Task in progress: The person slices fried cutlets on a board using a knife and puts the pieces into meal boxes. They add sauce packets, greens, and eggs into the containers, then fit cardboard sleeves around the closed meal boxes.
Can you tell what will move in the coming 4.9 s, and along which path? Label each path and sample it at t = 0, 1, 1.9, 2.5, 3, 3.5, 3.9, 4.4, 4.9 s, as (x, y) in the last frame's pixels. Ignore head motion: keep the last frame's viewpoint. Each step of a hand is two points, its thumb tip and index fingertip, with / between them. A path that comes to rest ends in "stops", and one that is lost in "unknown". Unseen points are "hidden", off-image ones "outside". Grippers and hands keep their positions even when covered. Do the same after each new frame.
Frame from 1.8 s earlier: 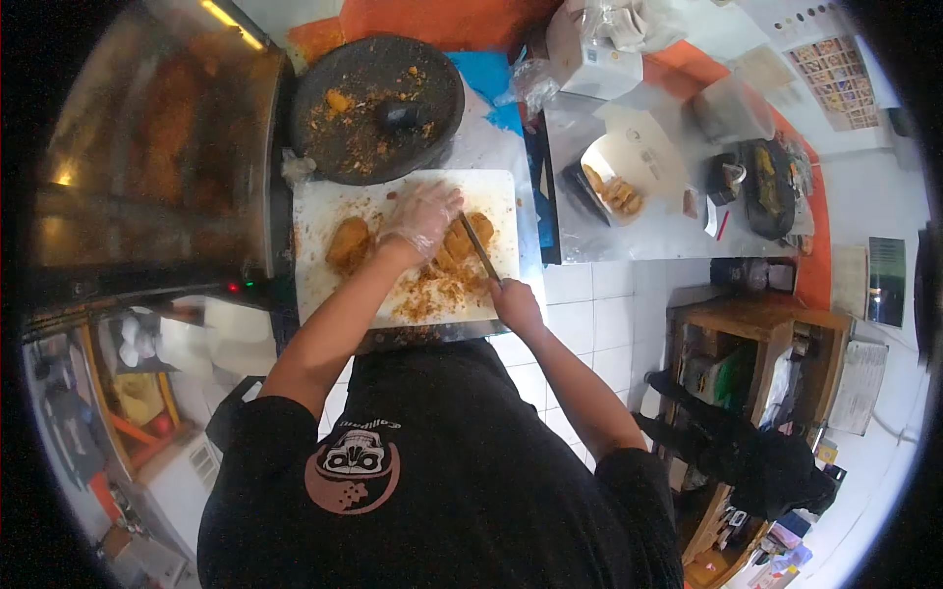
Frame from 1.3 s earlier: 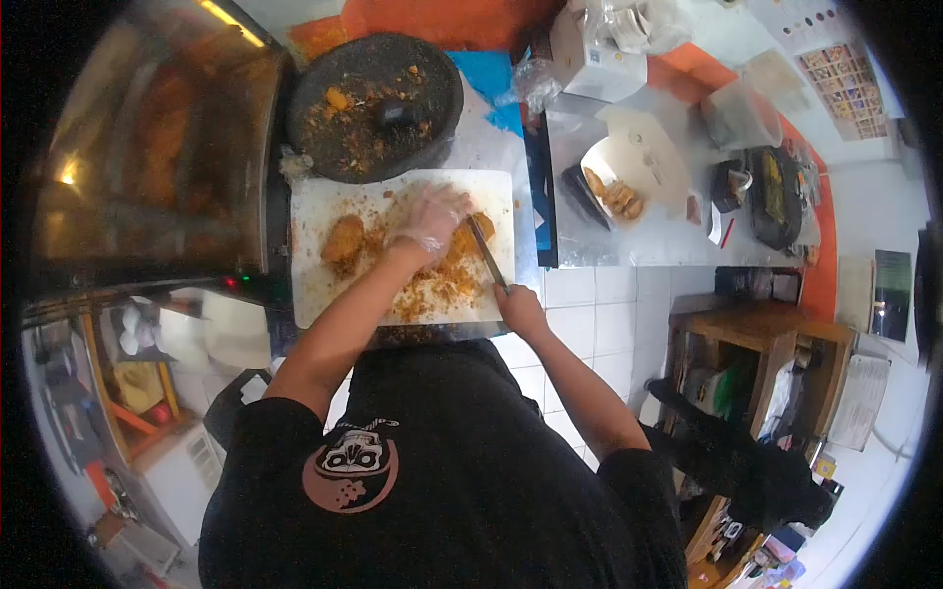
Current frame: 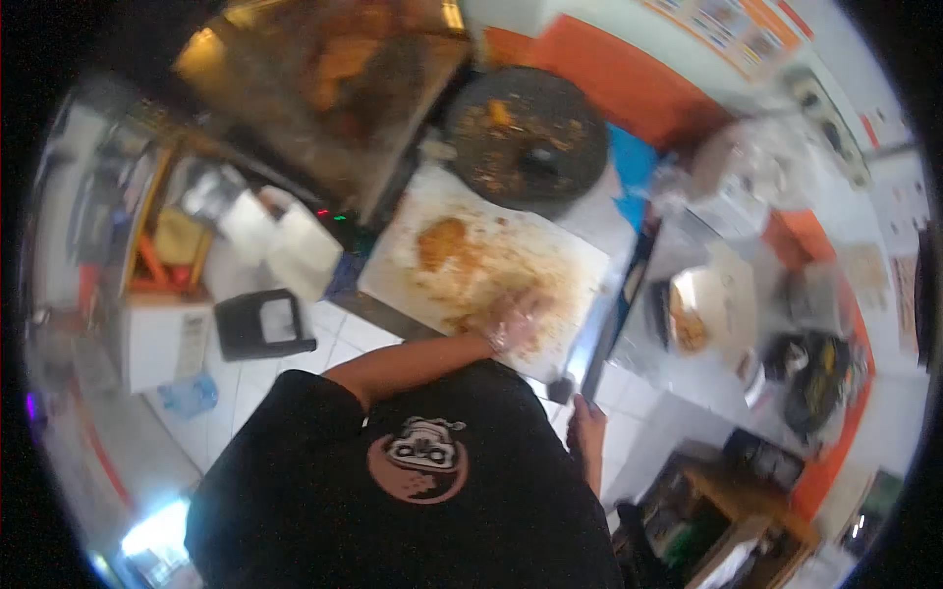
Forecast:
blue kitchen knife: (588, 358) (568, 340) (500, 287) (495, 283) (489, 299) (503, 295) (515, 299) (524, 302) (536, 302)
fried cutlet: (508, 306) (328, 253) stops
fried cutlet: (441, 241) (441, 241) (494, 279) (498, 277) (497, 281) (500, 280) (506, 281) stops
left hand: (535, 330)/(552, 301) (401, 271)/(377, 240) (466, 264)/(487, 233) (465, 257)/(491, 233) (461, 266)/(479, 242) (469, 263)/(496, 238) (476, 263)/(506, 244) (483, 260)/(512, 246) (494, 263)/(521, 249)
right hand: (578, 396)/(575, 412) (566, 375)/(565, 393) (515, 317)/(520, 338) (512, 317)/(518, 337) (503, 331)/(512, 350) (518, 329)/(526, 349) (526, 327)/(535, 343) (530, 330)/(539, 343) (541, 332)/(550, 345)

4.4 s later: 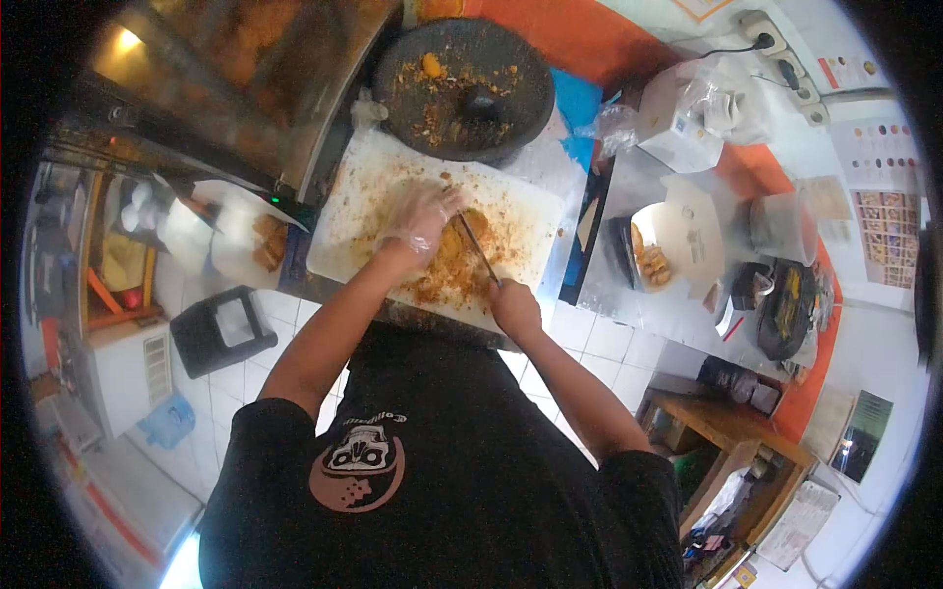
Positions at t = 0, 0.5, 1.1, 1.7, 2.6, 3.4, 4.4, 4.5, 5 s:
blue kitchen knife: (482, 255) (494, 254) (498, 264) (527, 296) (450, 216) hidden (455, 228) stops
fried cutlet: (461, 237) (464, 237) (445, 235) (428, 234) (197, 234) (208, 222) stops
pink-printed wrapped ball: hidden hidden hidden (150, 215) (150, 215) (148, 221) (157, 232) (150, 235) (166, 234)
white wrapped ball: hidden hidden hidden hidden (153, 235) (175, 221) (252, 252) (244, 252) (232, 243)
left hand: (432, 218)/(460, 199) (443, 220)/(470, 201) (432, 246)/(429, 233) (465, 242)/(447, 212) (205, 238)/(196, 227) (153, 230)/(151, 217) (156, 234)/(161, 221) (150, 238)/(153, 222) (162, 243)/(158, 227)
right hand: (491, 283)/(502, 296) (503, 284)/(514, 296) (519, 296)/(526, 323) (541, 325)/(538, 356) (480, 262)/(485, 251) (169, 239)/(161, 228) (238, 248)/(248, 239) (232, 248)/(241, 241) (160, 235)/(166, 213)

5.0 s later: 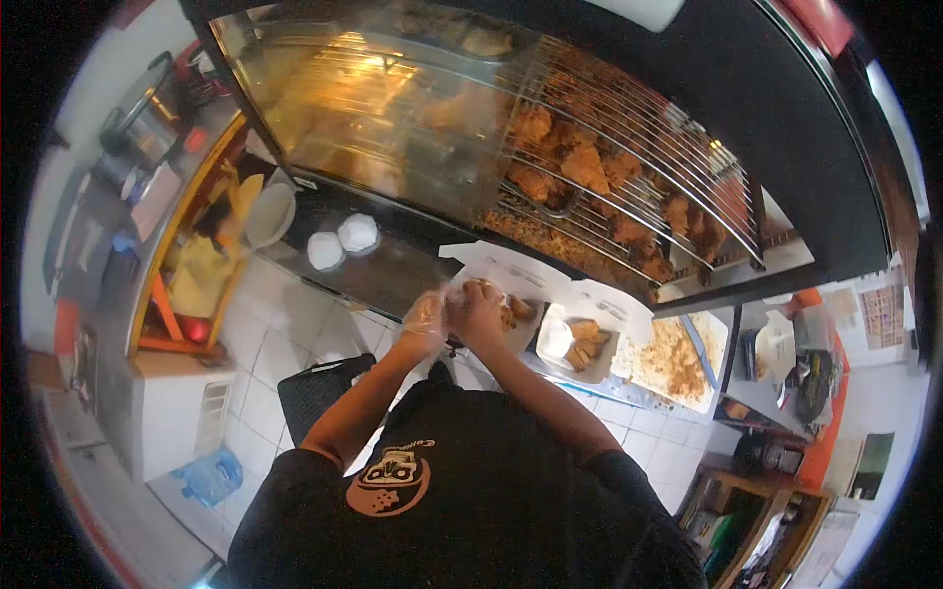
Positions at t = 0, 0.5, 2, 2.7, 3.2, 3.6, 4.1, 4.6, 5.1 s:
white wrapped ball: (358, 233) (360, 231) (738, 390) hidden hidden hidden hidden hidden hidden
left hand: (451, 314)/(448, 292) (371, 268)/(361, 251) (635, 386)/(630, 360) (639, 363)/(624, 331) unknown
right hand: (451, 303)/(469, 281) (475, 312)/(487, 291) (742, 381)/(741, 382) (757, 344)/(760, 352) (746, 383)/(746, 378) (639, 397)/(643, 389) (694, 373)/(687, 371) (682, 356)/(681, 347) (656, 406)/(656, 401)

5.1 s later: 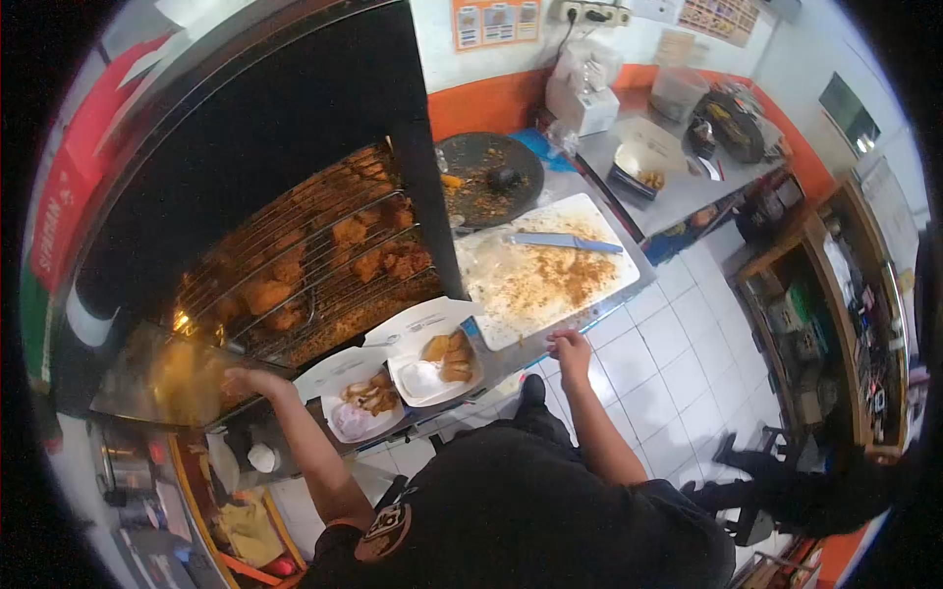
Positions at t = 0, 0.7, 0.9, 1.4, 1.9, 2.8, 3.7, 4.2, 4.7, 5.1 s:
fried cutlet: (449, 355) (449, 355) (449, 355) (457, 362) (611, 301) (677, 171) (666, 174) stops
fried cutlet: (370, 393) (370, 393) (361, 392) hidden hidden hidden hidden (648, 194) stops
white and blue meal box: (639, 168) (639, 168) (639, 168) (639, 168) (639, 168) (641, 170) (663, 128) stops
white and blue meal box: (435, 361) (435, 361) (432, 360) (438, 366) (587, 307) (662, 181) (659, 186) (677, 159) stops
white and blue meal box: (361, 401) (354, 403) (351, 401) (351, 394) (518, 311) (647, 166) (654, 179) (674, 163) stops
pink-printed wrapped ball: (349, 420) (349, 420) (348, 419) hidden hidden hidden (665, 190) (677, 177) stops
white wrapped ball: (420, 378) (420, 378) (418, 377) (428, 387) (596, 319) (673, 175) (665, 179) (682, 156) stops
white wrapped ball: hidden hidden hidden hidden hidden (632, 165) (652, 133) stops
dark sauce packet: hidden hidden hidden (692, 166) (692, 166) (692, 166) (692, 166) (695, 163) (706, 152) (693, 151)
dark sauce packet: hidden hidden hidden hidden (702, 137) (702, 137) (702, 137) (698, 138) (700, 150) (659, 136)
sliding glass warmer door: (184, 375) (347, 265) (347, 265) hidden hidden hidden hidden hidden hidden hidden
left hand: (230, 365)/(231, 377) (392, 387)/(378, 383) (395, 375)/(384, 375) (403, 381)/(386, 371) (576, 299)/(554, 294) (665, 162)/(648, 162) (658, 169)/(649, 173) (697, 155)/(690, 150) (708, 151)/(707, 149) (688, 148)/(679, 144)
right hand: (558, 338)/(554, 334) (540, 375)/(535, 371) (558, 388)/(553, 383) (662, 355)/(658, 352) (701, 240)/(698, 239) (661, 170)/(659, 176) (703, 123)/(704, 121) (706, 123)/(706, 122) (712, 125)/(712, 126) (711, 103)/(708, 101)

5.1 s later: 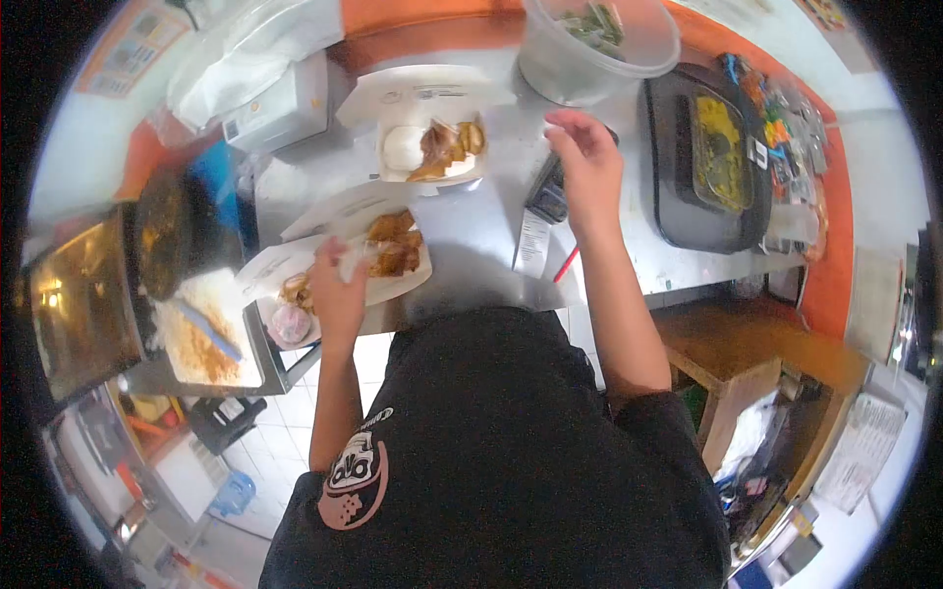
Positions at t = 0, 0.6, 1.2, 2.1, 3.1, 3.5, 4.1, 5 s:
left hand: (360, 261)/(345, 245) (526, 374)/(537, 363) (688, 318)/(679, 323) (722, 237)/(714, 248) (780, 227)/(771, 234) (774, 234)/(766, 240) (768, 229)/(761, 235) (779, 228)/(773, 235)
right hand: (555, 132)/(557, 120) (691, 352)/(693, 348) (791, 271)/(792, 269) (800, 171)/(800, 174) (785, 230)/(780, 227) (784, 229)/(780, 227) (791, 230)/(788, 229) (790, 234)/(785, 233)

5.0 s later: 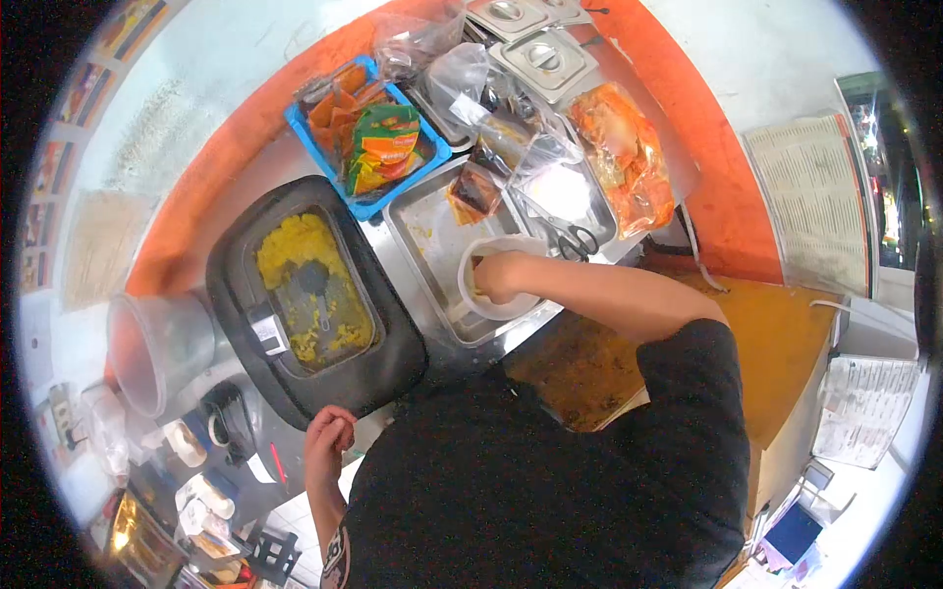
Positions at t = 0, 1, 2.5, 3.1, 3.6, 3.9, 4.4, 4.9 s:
dark sauce packet: hidden (488, 301) (263, 478) (223, 474) (208, 513) stops
clear packet of greens: hidden hidden hidden hidden hidden (162, 329) (169, 503) (222, 531)
clear packet of greens: hidden hidden hidden hidden hidden (168, 330) (183, 510) (187, 491)
left hand: (340, 420)/(350, 421) (464, 324)/(449, 312) (228, 524)/(225, 520) (204, 513)/(196, 508) (238, 532)/(231, 528) (254, 549)/(249, 547) (188, 522)/(180, 505) (221, 533)/(223, 523)
right hand: (499, 295)/(497, 290) (501, 336)/(509, 315) (302, 471)/(300, 465) (325, 425)/(328, 422) (163, 355)/(156, 343) (146, 315)/(137, 305) (174, 507)/(172, 498) (185, 490)/(183, 483)

